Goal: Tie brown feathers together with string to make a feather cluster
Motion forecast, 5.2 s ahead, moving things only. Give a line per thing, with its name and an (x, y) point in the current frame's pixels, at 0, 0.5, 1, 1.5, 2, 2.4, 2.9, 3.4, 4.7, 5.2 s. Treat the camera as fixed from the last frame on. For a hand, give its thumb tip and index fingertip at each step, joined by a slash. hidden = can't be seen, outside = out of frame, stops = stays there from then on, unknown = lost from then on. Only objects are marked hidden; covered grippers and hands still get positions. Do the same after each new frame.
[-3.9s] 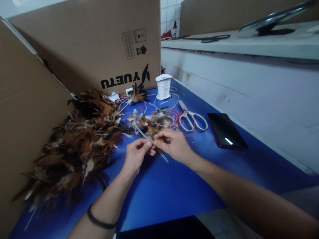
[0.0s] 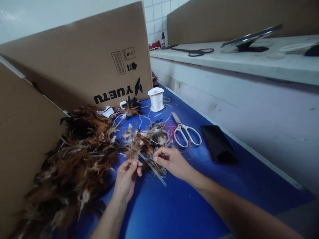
brown feather cluster: (133, 153) (144, 159) (147, 160) (144, 159) (142, 157) (146, 168) (157, 174) (138, 163) (146, 165) (151, 167)
small brown feather: hidden hidden hidden hidden (157, 148) (159, 142) (163, 147) (162, 147) (158, 152) (160, 148)
left hand: (137, 161)/(137, 164) (145, 166)/(146, 169) (146, 165)/(149, 171) (142, 163)/(142, 168) (140, 162)/(142, 167) (139, 168)/(144, 171) (147, 175)/(153, 175) (136, 165)/(138, 173) (148, 168)/(148, 173) (149, 170)/(151, 177)
right hand: (156, 159)/(156, 161) (154, 165)/(154, 168) (150, 169)/(149, 175) (150, 160)/(155, 164) (155, 152)/(158, 152) (159, 146)/(162, 147) (160, 153)/(162, 153) (158, 153)/(161, 156) (154, 160)/(158, 163) (156, 153)/(160, 157)

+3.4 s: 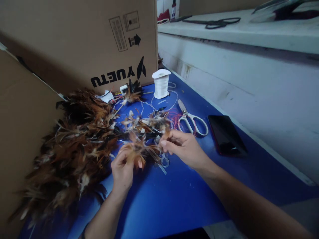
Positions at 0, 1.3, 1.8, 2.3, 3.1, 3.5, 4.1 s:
brown feather cluster: (138, 151) (147, 154) (152, 156) (158, 159) (156, 160) (156, 160) (155, 158)
small brown feather: (165, 136) (160, 141) (163, 137) (168, 133) (158, 145) (157, 146) hidden
left hand: (136, 154)/(138, 161) (149, 157)/(148, 162) (150, 159)/(151, 165) (150, 160)/(153, 163) (148, 162)/(151, 163) (148, 162)/(151, 162) (147, 161)/(150, 161)
right hand: (161, 142)/(164, 145) (156, 149)/(160, 152) (159, 142)/(162, 146) (165, 138)/(166, 142) (155, 151)/(161, 157) (154, 152)/(161, 158) (156, 154)/(160, 159)

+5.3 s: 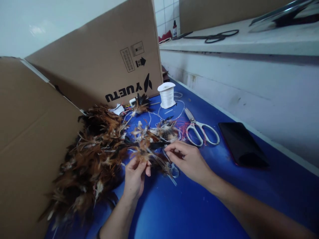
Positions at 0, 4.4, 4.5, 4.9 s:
brown feather cluster: (143, 151) (136, 145) (139, 146) (141, 145)
left hand: (145, 160)/(146, 164) (139, 156)/(136, 154) (141, 156)/(138, 155) (143, 157)/(141, 156)

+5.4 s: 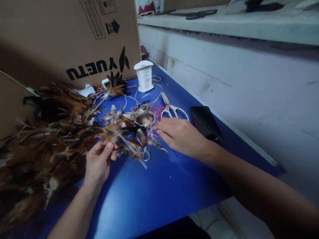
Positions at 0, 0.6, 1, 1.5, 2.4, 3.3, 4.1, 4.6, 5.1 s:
brown feather cluster: (111, 133) (110, 137) (109, 136) (111, 135) (106, 137) (104, 135) (118, 137) (119, 136) (124, 141)
thin red string: hidden hidden (159, 127) (162, 130) (145, 143) (141, 148) (142, 150) (140, 151) (134, 151)
left hand: (114, 145)/(112, 146) (114, 145)/(112, 145) (114, 145)/(111, 146) (115, 147)/(112, 146) (109, 147)/(113, 148) (109, 146)/(110, 146) (118, 148)/(119, 148) (120, 147)/(120, 149) (118, 149)/(121, 150)
right hand: (161, 130)/(155, 132) (164, 132)/(164, 136) (165, 139)/(164, 138) (167, 132)/(168, 134) (136, 141)/(140, 140) (133, 146)/(136, 146) (136, 148)/(136, 149) (134, 149)/(133, 151) (134, 153)/(135, 157)

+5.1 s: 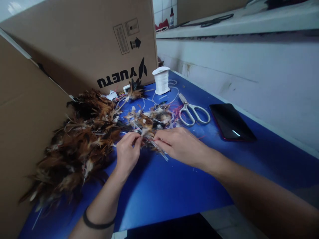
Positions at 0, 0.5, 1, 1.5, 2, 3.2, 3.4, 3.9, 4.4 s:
brown feather cluster: (147, 133) (168, 149) (152, 136) (167, 150) (151, 132) (154, 131) stops
thin red string: (156, 142) (200, 161) (196, 173) (197, 163) (180, 171) (183, 176) (184, 177) (183, 176) (179, 175)
left hand: (142, 139)/(144, 141) (157, 151)/(162, 153) (146, 140)/(147, 142) (157, 152)/(160, 155) (145, 139)/(146, 140) (144, 139)/(148, 137) (145, 140)/(149, 137) (143, 135)/(149, 139) (148, 140)/(150, 145)
right hand: (158, 141)/(158, 146) (161, 134)/(160, 137) (156, 149)/(159, 155) (160, 139)/(161, 143) (152, 141)/(151, 143) (147, 134)/(146, 136) (148, 134)/(148, 137) (149, 135)/(155, 140) (147, 138)/(152, 142)

